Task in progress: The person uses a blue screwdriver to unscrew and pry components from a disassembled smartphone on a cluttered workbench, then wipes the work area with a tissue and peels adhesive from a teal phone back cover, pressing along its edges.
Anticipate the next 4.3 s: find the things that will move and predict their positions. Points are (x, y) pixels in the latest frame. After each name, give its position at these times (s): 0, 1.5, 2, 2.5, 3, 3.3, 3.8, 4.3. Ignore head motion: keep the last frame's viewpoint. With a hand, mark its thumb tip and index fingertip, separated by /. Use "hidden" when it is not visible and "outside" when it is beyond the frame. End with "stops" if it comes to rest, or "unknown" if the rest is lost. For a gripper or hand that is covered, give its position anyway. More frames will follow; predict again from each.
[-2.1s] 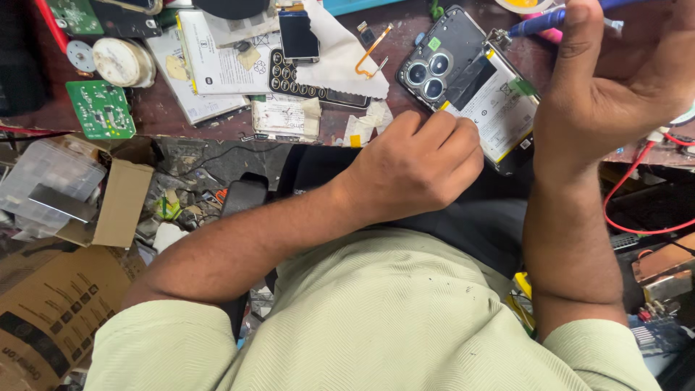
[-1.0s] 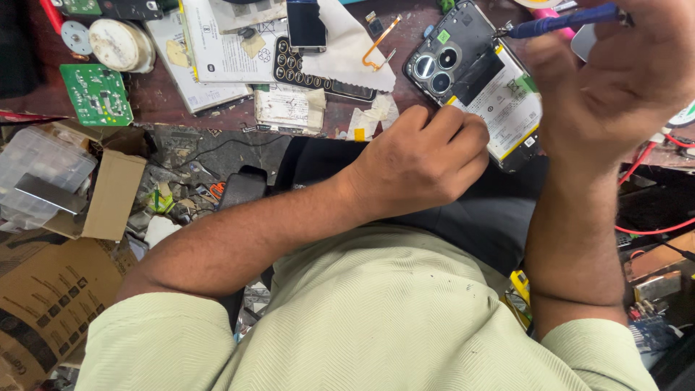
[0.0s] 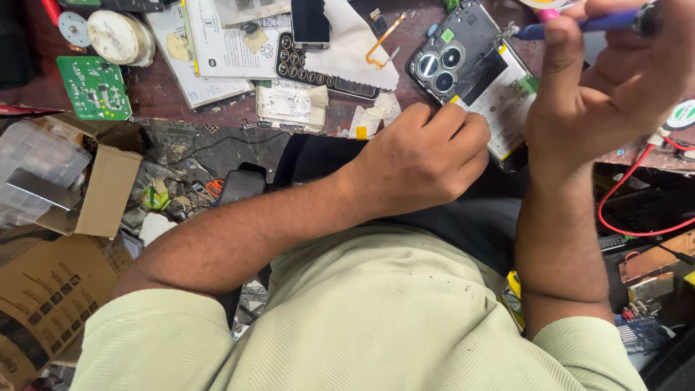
blue screwdriver: (581, 25) (599, 63) (589, 69) (534, 6) hidden hidden hidden hidden
left hand: (463, 154)/(453, 153) (491, 112)/(483, 97) (492, 119)/(490, 98) (465, 87)/(432, 37) (462, 103)/(419, 59) (463, 101)/(418, 70) (464, 101)/(414, 75) (461, 100)/(410, 77)
right hand: (576, 31)/(687, 7) (627, 53)/(647, 44) (596, 68)/(678, 40) (586, 5)/outside outside outside outside (538, 15)/outside

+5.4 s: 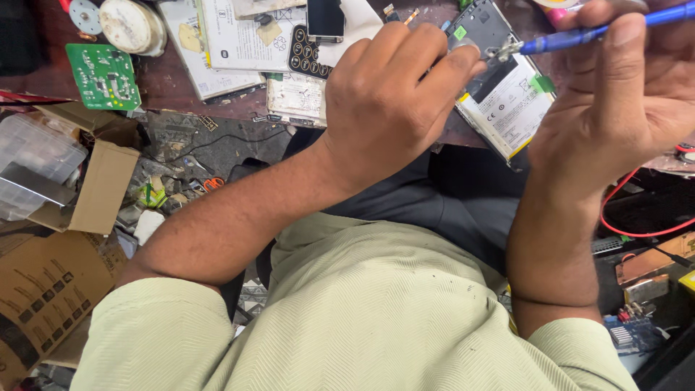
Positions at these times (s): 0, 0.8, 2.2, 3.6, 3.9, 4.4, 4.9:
blue screwdriver: (603, 32) (591, 11) outside (581, 7) outside outside (572, 5)
left hand: (484, 64)/(466, 51) (471, 77)/(457, 25) (455, 105)/(438, 43) (473, 71)/(465, 42) (459, 76)/(446, 40) (458, 80)/(443, 42) (461, 57)/(448, 52)
right hand: (625, 19)/(641, 4) (612, 2)/outside outside (581, 4)/outside outside outside (559, 7)/outside

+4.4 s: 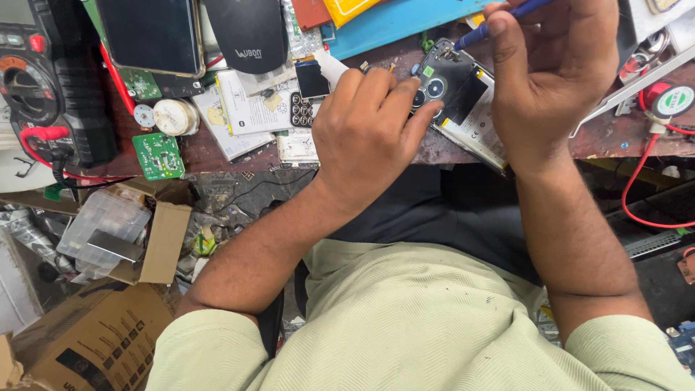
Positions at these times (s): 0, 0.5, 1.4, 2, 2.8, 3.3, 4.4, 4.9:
blue screwdriver: (508, 15) (521, 32) (476, 36) (457, 63) (450, 68) (450, 66) (527, 42) (523, 41)
opened smartphone with white battery: (469, 106) (454, 110) stops
left hand: (436, 109)/(414, 82) (432, 92)/(418, 90) (392, 85)/(395, 74) (388, 94)/(396, 78) (386, 91)/(391, 89) (393, 88)/(389, 90) (434, 93)/(423, 88) (444, 106)/(417, 81)
right hand: (498, 23)/outside (511, 35)/outside (469, 47)/(502, 2) (438, 66)/(461, 28) (434, 70)/(457, 36) (450, 71)/(455, 37) (533, 34)/outside (532, 35)/(581, 8)

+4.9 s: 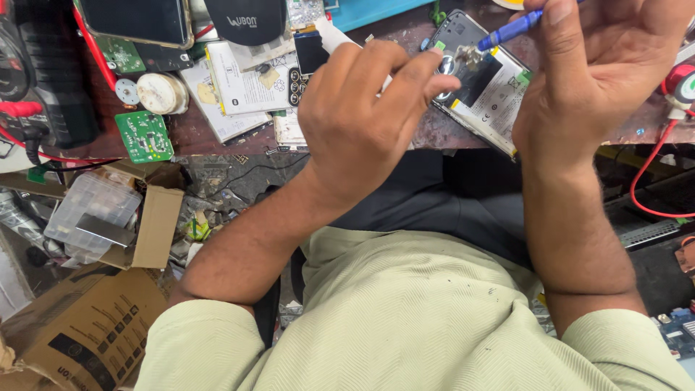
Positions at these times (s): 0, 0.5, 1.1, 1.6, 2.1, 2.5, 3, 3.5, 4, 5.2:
blue screwdriver: (543, 15) (545, 42) (511, 43) (575, 28) (582, 38) (550, 50) (554, 39) (504, 37) (477, 45) (477, 56)
opened smartphone with white battery: (484, 86) (484, 86) (484, 86) (484, 86) (484, 86) (484, 86) (484, 86) (476, 89) (468, 92) (463, 93)
left hand: (458, 85)/(430, 56) (425, 75)/(408, 70) (424, 76)/(407, 77) (430, 68)/(412, 76) (455, 122)/(443, 128) (470, 115)/(472, 104) (441, 69)/(430, 33) (449, 113)/(421, 71) (447, 115)/(415, 74) (446, 113)/(406, 82)
right hand: (553, 8)/outside (526, 52)/outside (521, 30)/(554, 1) (605, 18)/(609, 27) (597, 34)/outside (541, 55)/(595, 6) (542, 50)/outside (502, 50)/(565, 0) (461, 52)/(479, 12) (452, 54)/(490, 37)

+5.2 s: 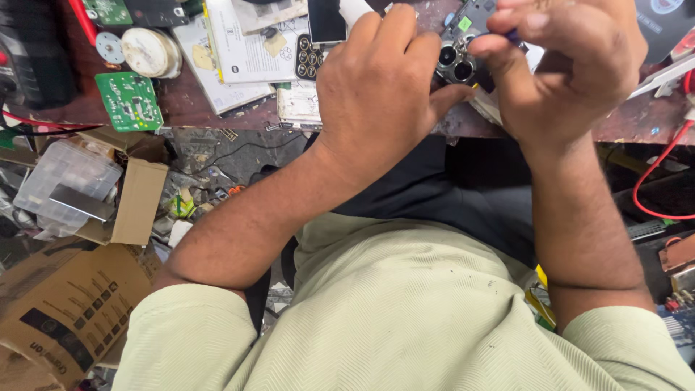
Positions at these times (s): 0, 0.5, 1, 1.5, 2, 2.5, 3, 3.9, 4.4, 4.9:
blue screwdriver: (508, 36) (494, 37) (497, 31) (489, 39) (494, 36) (490, 33) (514, 23) (587, 61) (656, 48) (568, 67)
opened smartphone with white battery: (489, 76) (489, 75) (487, 75) (486, 76) (487, 76) (489, 76) (491, 75) (511, 72) (511, 72) (520, 71)
left hand: (463, 97)/(424, 60) (461, 98)/(423, 64) (463, 98)/(422, 67) (460, 99)/(423, 66) (461, 96)/(425, 62) (459, 97)/(424, 60) (460, 100)/(425, 60) (441, 103)/(403, 68) (467, 112)/(461, 37) (484, 85)/(498, 12)
right hand: (478, 32)/(528, 14) (472, 41)/(518, 17) (478, 31)/(520, 2) (484, 33)/(511, 13) (481, 36)/(514, 11) (498, 36)/(509, 10) (504, 29)/outside (595, 45)/(608, 39) (656, 45)/(625, 61) (560, 71)/(644, 10)

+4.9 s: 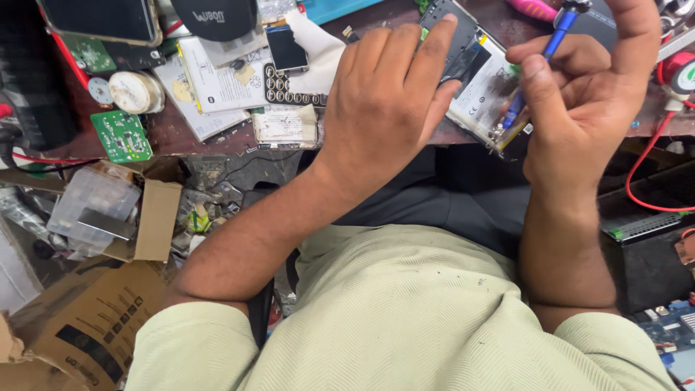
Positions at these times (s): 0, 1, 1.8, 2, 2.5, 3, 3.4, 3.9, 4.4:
blue screwdriver: (540, 67) (510, 70) (504, 73) (521, 72) (474, 129) (474, 119) (480, 121) (483, 122) (484, 127)
black phone camera cover plate: (456, 41) (443, 36) (338, 14) (397, 41) (449, 93) (484, 102) (487, 102) (493, 107) (491, 113)
opened smartphone with white battery: (481, 78) (480, 75) (473, 67) stops
left hand: (451, 93)/(449, 26) (431, 69)/(431, 59) (316, 14)/(313, 22) (358, 45)/(357, 37) (406, 88)/(408, 86) (442, 122)/(430, 117) (446, 122)/(438, 114) (453, 131)/(443, 116) (453, 131)/(443, 123)
right hand: (531, 72)/(609, 5) (494, 74)/(569, 9) (493, 73)/(560, 7) (513, 73)/(577, 11) (468, 138)/(465, 117) (469, 128)/(465, 126) (473, 126)/(468, 125) stops

